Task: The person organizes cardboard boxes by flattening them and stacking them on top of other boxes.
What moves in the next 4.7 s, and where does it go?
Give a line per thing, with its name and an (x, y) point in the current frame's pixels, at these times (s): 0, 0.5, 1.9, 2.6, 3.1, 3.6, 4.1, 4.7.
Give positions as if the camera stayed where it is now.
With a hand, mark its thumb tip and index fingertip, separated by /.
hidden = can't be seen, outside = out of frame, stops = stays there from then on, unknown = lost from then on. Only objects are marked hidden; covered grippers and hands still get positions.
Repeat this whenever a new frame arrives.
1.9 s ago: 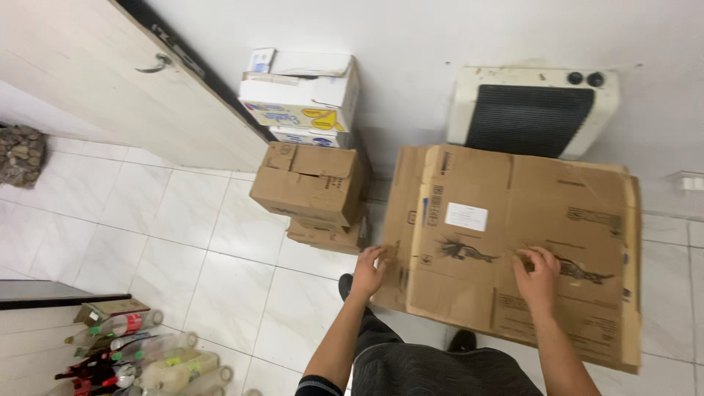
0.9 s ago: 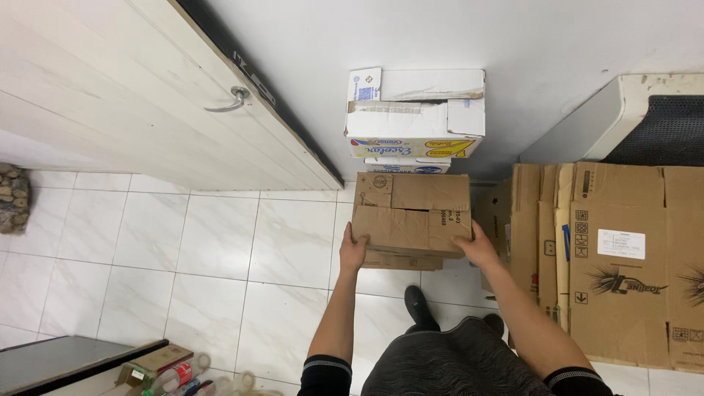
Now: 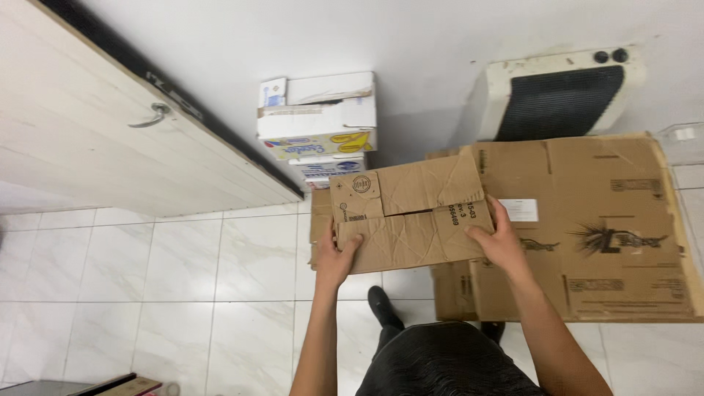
large creased brown cardboard box: (411, 213) (593, 237) (643, 205) (635, 223) (646, 222) (609, 197) (591, 206) (610, 222)
left hand: (363, 234)/(332, 214) (549, 231)/(493, 214) (485, 202)/(524, 199) (562, 214)/(521, 206) (622, 214)/(557, 164) (516, 179)/(484, 177) (458, 180)/(454, 178) (494, 220)/(476, 206)
right hand: (463, 226)/(488, 198) (665, 262)/(686, 229) outside outside (693, 258)/outside outside (678, 284)/(683, 255) outside

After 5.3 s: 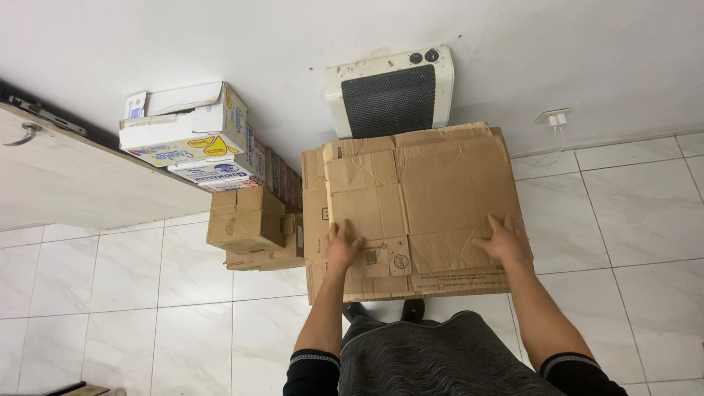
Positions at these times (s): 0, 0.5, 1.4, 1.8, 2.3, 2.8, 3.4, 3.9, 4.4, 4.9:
large creased brown cardboard box: (420, 207) (424, 259) stops
square taped cardboard box with shipping label: (245, 220) (245, 220) (245, 220) (242, 219) (225, 220) (296, 204) (408, 203) (403, 196) (408, 197) (413, 186)
left hand: (363, 238)/(345, 219) (345, 245)/(333, 229) (229, 250)/(218, 242) (228, 243)/(222, 238) (204, 246)/(198, 236) (261, 236)/(251, 217) (390, 205)/(354, 183) (402, 194)/(365, 155) (401, 175)/(369, 158) (337, 153)/(354, 153)
right hand: (475, 239)/(492, 213) (460, 237)/(476, 217) (267, 238)/(289, 230) (248, 236)/(271, 225) (242, 233)/(263, 217) (321, 222)/(346, 195) (443, 234)/(467, 190) (398, 227)/(438, 177) (430, 224)/(450, 173) (487, 204)/(467, 179)

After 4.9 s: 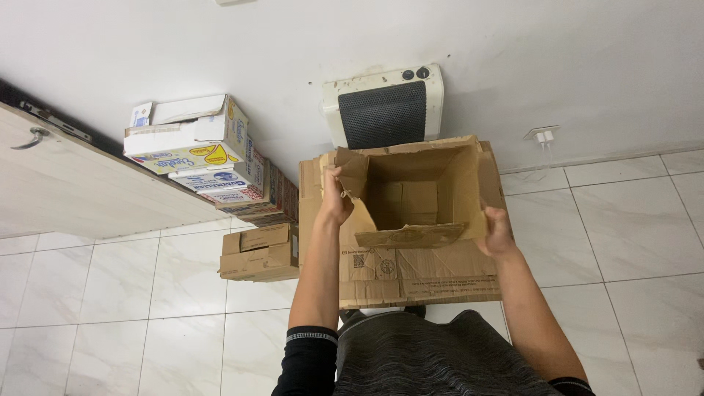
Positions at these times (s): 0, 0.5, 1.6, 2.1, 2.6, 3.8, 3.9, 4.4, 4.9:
square taped cardboard box with shipping label: (411, 196) (407, 206) (423, 177) (419, 181) (415, 182) (415, 195) (417, 196) (432, 187) (450, 194)
left hand: (339, 161)/(354, 163) (378, 214)/(348, 185) (335, 178)/(361, 175) (384, 172)/(359, 132) (412, 161)/(381, 131) (299, 151)/(327, 152) (293, 154)/(324, 156) (285, 146)/(316, 139) (355, 200)/(354, 167)
right hand: (484, 214)/(464, 190) (459, 207)/(456, 183) (498, 189)/(466, 179) (470, 197)/(484, 167) (411, 225)/(453, 166) (491, 233)/(485, 203) (451, 262)/(474, 230) (488, 219)/(501, 199) (502, 221)/(515, 201)

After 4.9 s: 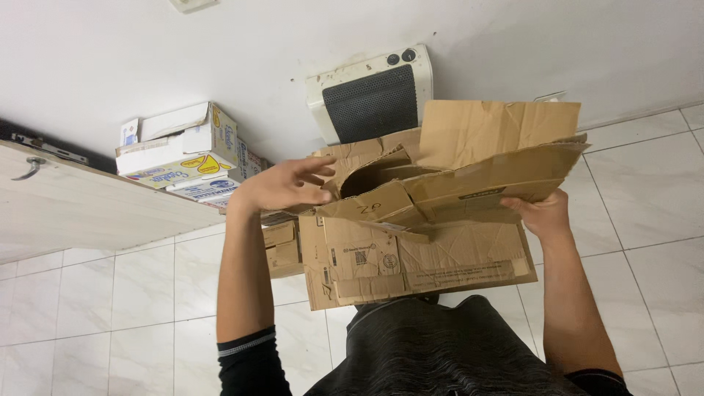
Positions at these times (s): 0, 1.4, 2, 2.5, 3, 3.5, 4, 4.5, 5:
square taped cardboard box with shipping label: (445, 176) (411, 213) (418, 210) stops
long cardboard box with green logos: (280, 249) (280, 249) (280, 249) (280, 249) (280, 249) (269, 252) (238, 270) (248, 253) (390, 225)
left hand: (335, 200)/(336, 162) (364, 244)/(339, 228) (347, 266)/(331, 256) (277, 319)/(268, 310) (256, 287)/(244, 282) (250, 277)/(243, 273) (194, 301)/(188, 289) (187, 290)/(183, 264) (336, 244)/(322, 231)
right hand: (502, 200)/(515, 177) (465, 209)/(478, 184) (441, 221)/(448, 204) (293, 292)/(292, 282) (301, 267)/(315, 257) (284, 261)/(302, 248) (274, 278)/(294, 263) (295, 270)/(320, 246) (444, 247)/(471, 212)

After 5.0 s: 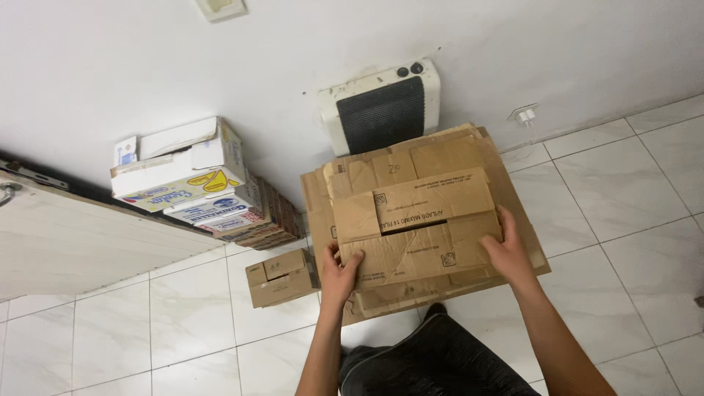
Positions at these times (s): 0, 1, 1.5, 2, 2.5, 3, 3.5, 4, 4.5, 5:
long cardboard box with green logos: (417, 227) (440, 217) (444, 219) (450, 197) (445, 209) (436, 205) (431, 199) (439, 204) (436, 208) (426, 222)
left hand: (365, 251)/(344, 240) (399, 214)/(368, 208) (367, 203)/(361, 204) (354, 211)/(370, 202) (431, 204)/(369, 179) (366, 191)/(352, 184) (332, 205)/(339, 198) (373, 207)/(367, 203) (355, 220)/(338, 210) (369, 254)/(346, 231)
right hand: (480, 241)/(497, 207) (488, 224)/(508, 183) (533, 206)/(512, 200) (570, 187)/(525, 181) (524, 219)/(537, 181) (531, 203)/(535, 166) (511, 238)/(514, 200) (504, 246)/(508, 219) (532, 200)/(539, 190) (493, 212)/(505, 187)

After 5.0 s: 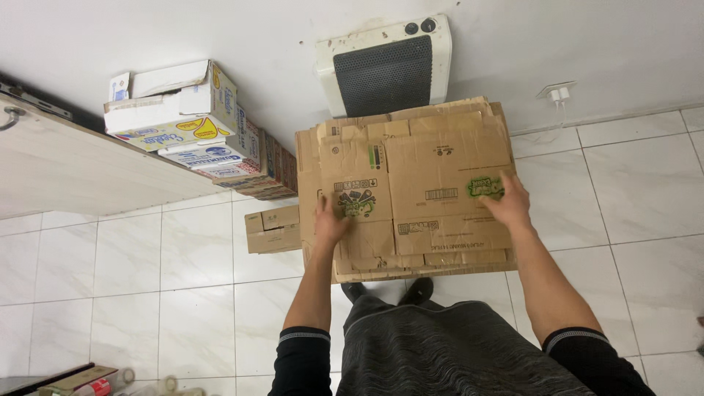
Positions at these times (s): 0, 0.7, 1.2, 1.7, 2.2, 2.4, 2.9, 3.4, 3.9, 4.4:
long cardboard box with green logos: (418, 195) (445, 193) stops
small cardboard box with clear tape and green stamps: (275, 229) (275, 229) (275, 229) (275, 229) (268, 234) (254, 244) (227, 253) (312, 225) (422, 200) (426, 201)
left hand: (350, 219)/(331, 193) (308, 265)/(297, 254) (263, 297)/(259, 288) (269, 259)/(258, 254) (251, 259)/(246, 259) (231, 269)/(226, 268) (187, 280)/(188, 271) (272, 244)/(252, 214) (389, 208)/(358, 192) (409, 198)/(364, 173)
right hand: (482, 195)/(502, 169) (389, 239)/(389, 235) (286, 266)/(292, 260) (302, 247)/(319, 236) (287, 246)/(302, 236) (285, 258)/(298, 247) (271, 263)/(288, 239) (353, 244)/(382, 206) (459, 216)/(494, 184) (445, 220)/(483, 178)

